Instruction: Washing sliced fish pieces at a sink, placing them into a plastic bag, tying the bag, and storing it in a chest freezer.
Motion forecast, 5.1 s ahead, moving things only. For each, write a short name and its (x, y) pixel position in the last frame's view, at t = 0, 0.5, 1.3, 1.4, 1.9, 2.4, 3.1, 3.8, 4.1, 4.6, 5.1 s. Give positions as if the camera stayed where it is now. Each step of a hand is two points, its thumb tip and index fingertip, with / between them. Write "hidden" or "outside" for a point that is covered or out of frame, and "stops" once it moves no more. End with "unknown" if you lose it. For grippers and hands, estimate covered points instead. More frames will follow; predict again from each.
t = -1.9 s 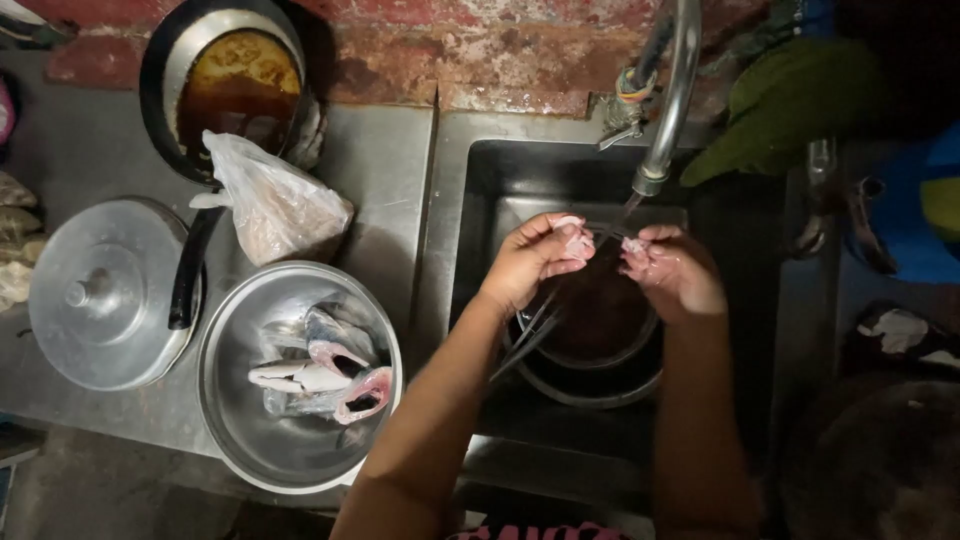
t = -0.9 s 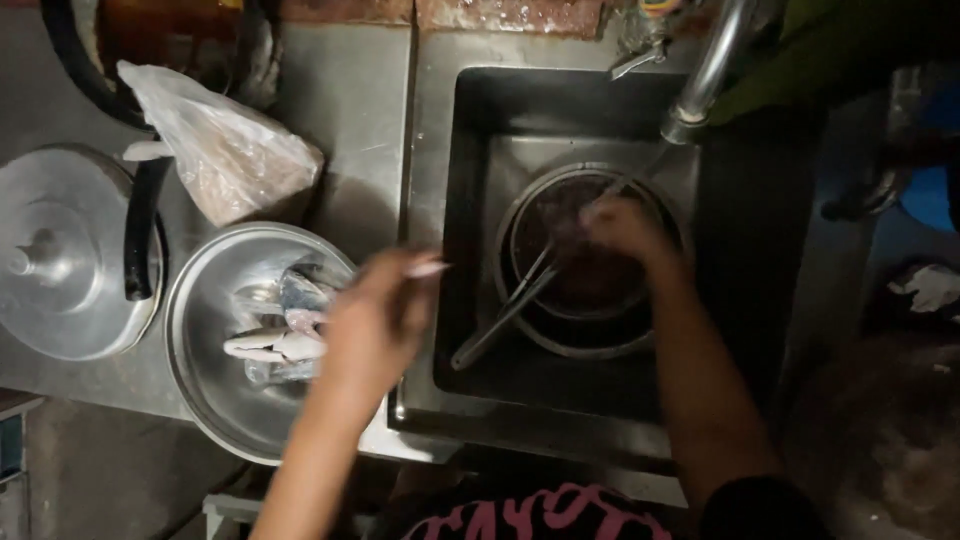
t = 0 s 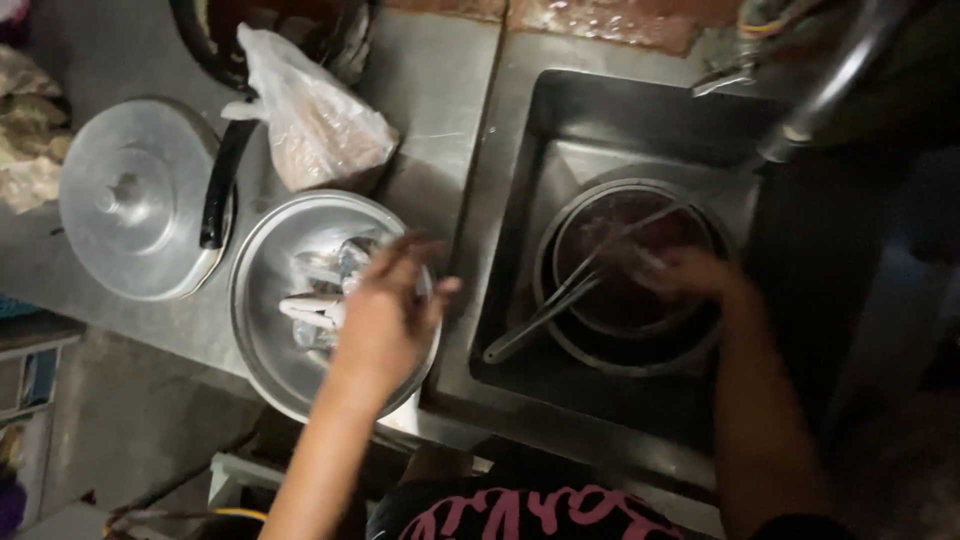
fish steak with dark cavity: (642, 267) (638, 190) (649, 174) (646, 172) (650, 191) (636, 186) (642, 187) (627, 173) (630, 175) (637, 174) (704, 198)
left hand: (456, 287)/(443, 249) (647, 172)/(637, 184) (684, 178)/(671, 175) (677, 179)/(665, 176) (689, 199)/(676, 183) (656, 189)/(645, 174) (673, 198)/(659, 164) (643, 173)/(638, 173) (648, 179)/(643, 173) (629, 165)/(629, 168) (727, 208)/(718, 183)
right hand: (647, 277)/(651, 274) (650, 226)/(649, 208) (669, 215)/(686, 189) (662, 218)/(678, 189) (644, 227)/(659, 218) (666, 214)/(676, 206) (658, 202)/(677, 188) (684, 192)/(692, 185) (687, 188)/(687, 178) (764, 249)/(770, 225) (724, 226)/(707, 221)

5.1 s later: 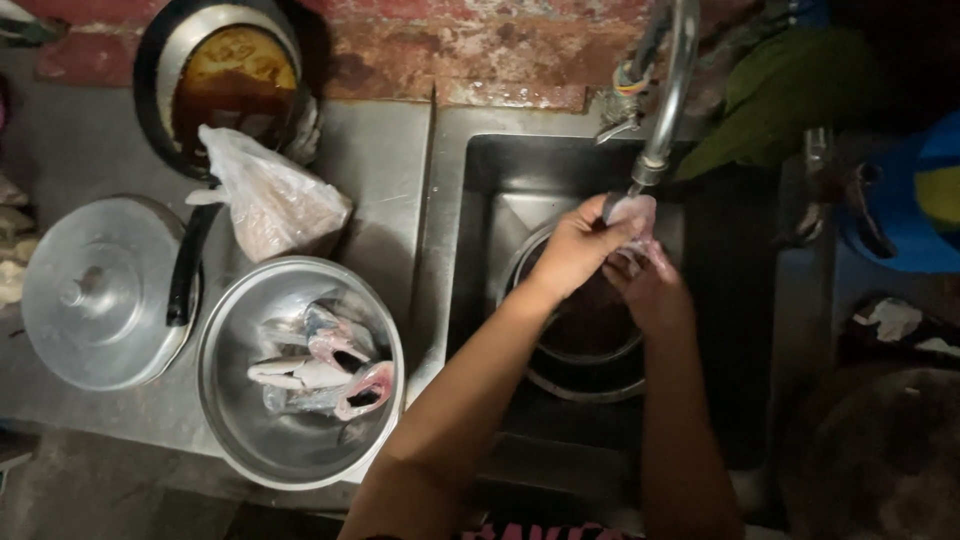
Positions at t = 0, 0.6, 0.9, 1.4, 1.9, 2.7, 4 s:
fish steak with dark cavity: (631, 222) (573, 230) (375, 302) (363, 346) stops
small pale strip of fish: hidden hidden (592, 228) (603, 236) (609, 233) (600, 236) (625, 210)
left hand: (643, 225)/(633, 206) (569, 244)/(557, 243) (376, 305)/(367, 319) (577, 267)/(568, 244) (608, 220)/(605, 220) (600, 240)/(594, 228) (626, 219)/(626, 200)
right hand: (651, 243)/(636, 241) (595, 242)/(592, 232) (603, 228)/(602, 215) (618, 232)/(617, 215) (617, 241)/(633, 213) (595, 243)/(603, 220) (623, 288)/(625, 274)

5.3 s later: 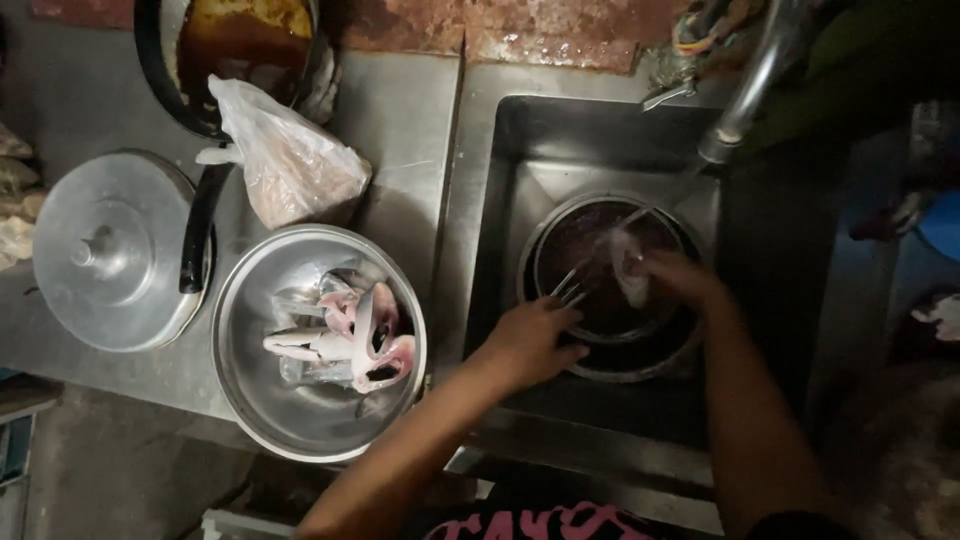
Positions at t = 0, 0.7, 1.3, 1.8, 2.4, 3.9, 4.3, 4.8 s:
silver-skinned fish steak: (624, 264) (613, 213) (579, 211) (574, 194) (577, 179) (328, 277) stops
pink oval fish steak: (634, 273) (631, 202) (635, 204) (634, 216) (628, 189) (575, 257) (630, 201) (633, 192)
left hand: (585, 350)/(582, 317) (624, 187)/(617, 179) (608, 200)/(589, 187) (633, 194)/(590, 183) (635, 189)/(591, 168) (577, 222)/(594, 230) (628, 169)/(650, 177) (627, 184)/(628, 189)
right hand: (626, 262)/(631, 260) (617, 201)/(633, 179) (647, 188)/(631, 198) (661, 169)/(624, 201) (634, 195)/(634, 197) (551, 234)/(545, 218) (648, 220)/(632, 224) (634, 227)/(637, 238)

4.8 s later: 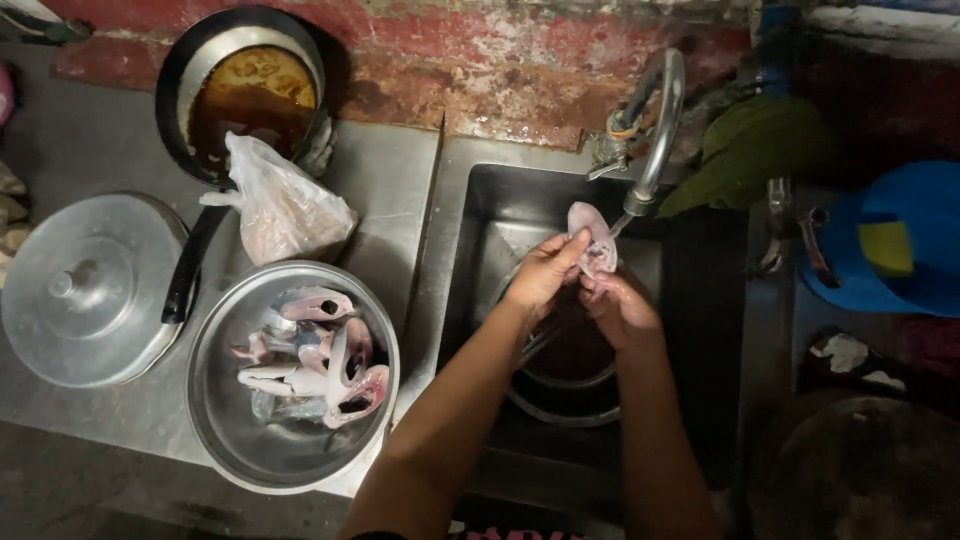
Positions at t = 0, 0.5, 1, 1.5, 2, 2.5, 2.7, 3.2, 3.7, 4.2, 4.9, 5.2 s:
pink oval fish steak: (593, 240) (590, 228) (590, 232) (582, 236) (580, 237) (596, 239) (597, 238) (591, 227) (604, 229) (613, 237) (599, 238) (585, 228)
small pink piece of fish innards: hidden hidden hidden (611, 274) (611, 290) (629, 293) (637, 295) (654, 298) (661, 301) (637, 301) (604, 302) (615, 299)
left hand: (587, 234)/(588, 239) (590, 227)/(582, 219) (594, 234)/(584, 223) (576, 232)/(567, 221) (584, 232)/(576, 219) (599, 241)/(595, 223) (597, 236)/(592, 215) (591, 225)/(585, 207) (604, 229)/(599, 210) (617, 249)/(612, 223) (600, 244)/(593, 221) (581, 223)/(575, 210)
right hand: (594, 269)/(597, 278) (589, 259)/(603, 241) (604, 249)/(605, 242) (626, 242)/(620, 242) (612, 257)/(602, 247) (592, 266)/(593, 258) (610, 266)/(604, 260) (664, 277)/(662, 272) (671, 273)/(674, 267) (603, 255)/(608, 258) (594, 257)/(590, 268) (613, 261)/(606, 268)

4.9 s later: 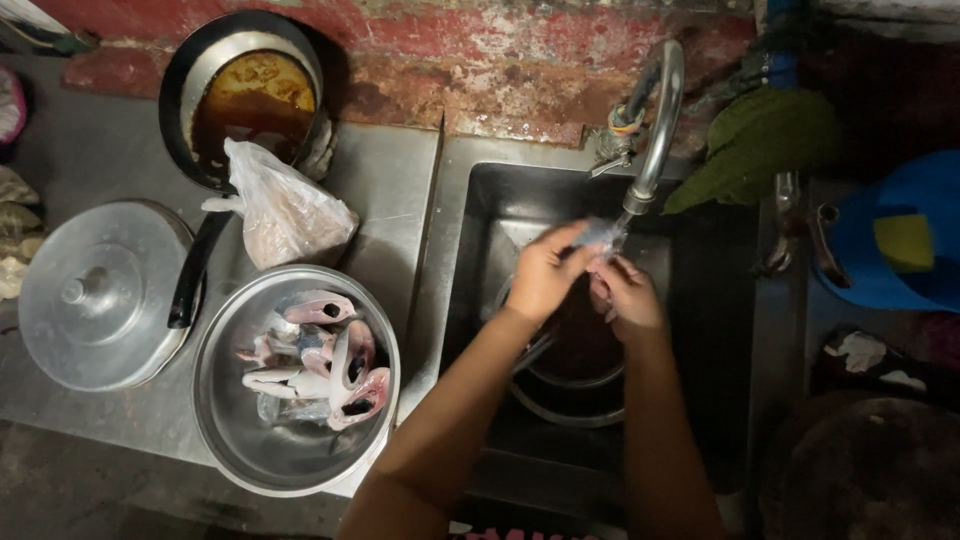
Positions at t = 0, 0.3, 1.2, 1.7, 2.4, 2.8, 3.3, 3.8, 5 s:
pink oval fish steak: (598, 240) (584, 230) (610, 246) (565, 245) (602, 226) (616, 272) (311, 324) (301, 330) (301, 330)
small pink piece of fish innards: (606, 305) (617, 302) hidden hidden hidden hidden (612, 294) (599, 261) (592, 247)
left hand: (600, 247)/(592, 224) (580, 226)/(574, 212) (608, 238)/(608, 223) (567, 228)/(590, 233) (618, 213)/(638, 229) (615, 282)/(612, 261) (335, 333)/(309, 309) (607, 273)/(597, 251) (591, 249)/(589, 230)
right hand: (595, 259)/(591, 270) (615, 263)/(608, 271) (632, 263)/(629, 260) (647, 271)/(619, 273) (669, 282)/(650, 291) (628, 293)/(638, 294) (646, 254)/(615, 239) (659, 236)/(608, 209) (592, 263)/(602, 237)

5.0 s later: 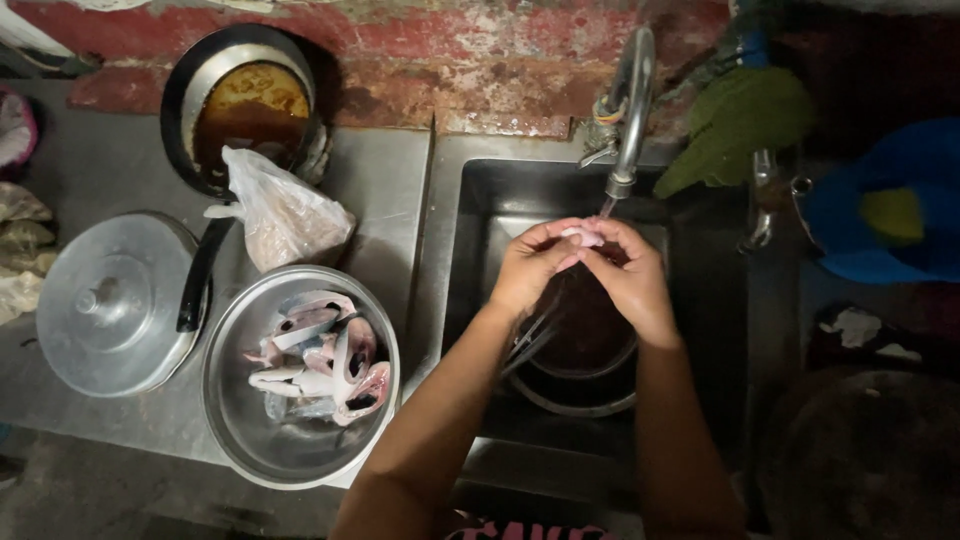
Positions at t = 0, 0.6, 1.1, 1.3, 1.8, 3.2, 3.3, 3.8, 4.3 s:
left hand: (581, 237)/(579, 219) (558, 246)/(568, 218) (578, 253)/(576, 217) (595, 253)/(589, 231) (590, 236)/(580, 229) (589, 248)/(584, 229) (583, 251)/(582, 234) (593, 256)/(590, 228) (592, 255)/(591, 230)
right hand: (582, 251)/(591, 224) (580, 235)/(577, 228) (595, 240)/(598, 220) (596, 240)/(599, 222) (601, 240)/(605, 221) (583, 250)/(585, 231) (584, 254)/(585, 234) (596, 243)/(598, 228) (590, 248)/(593, 231)

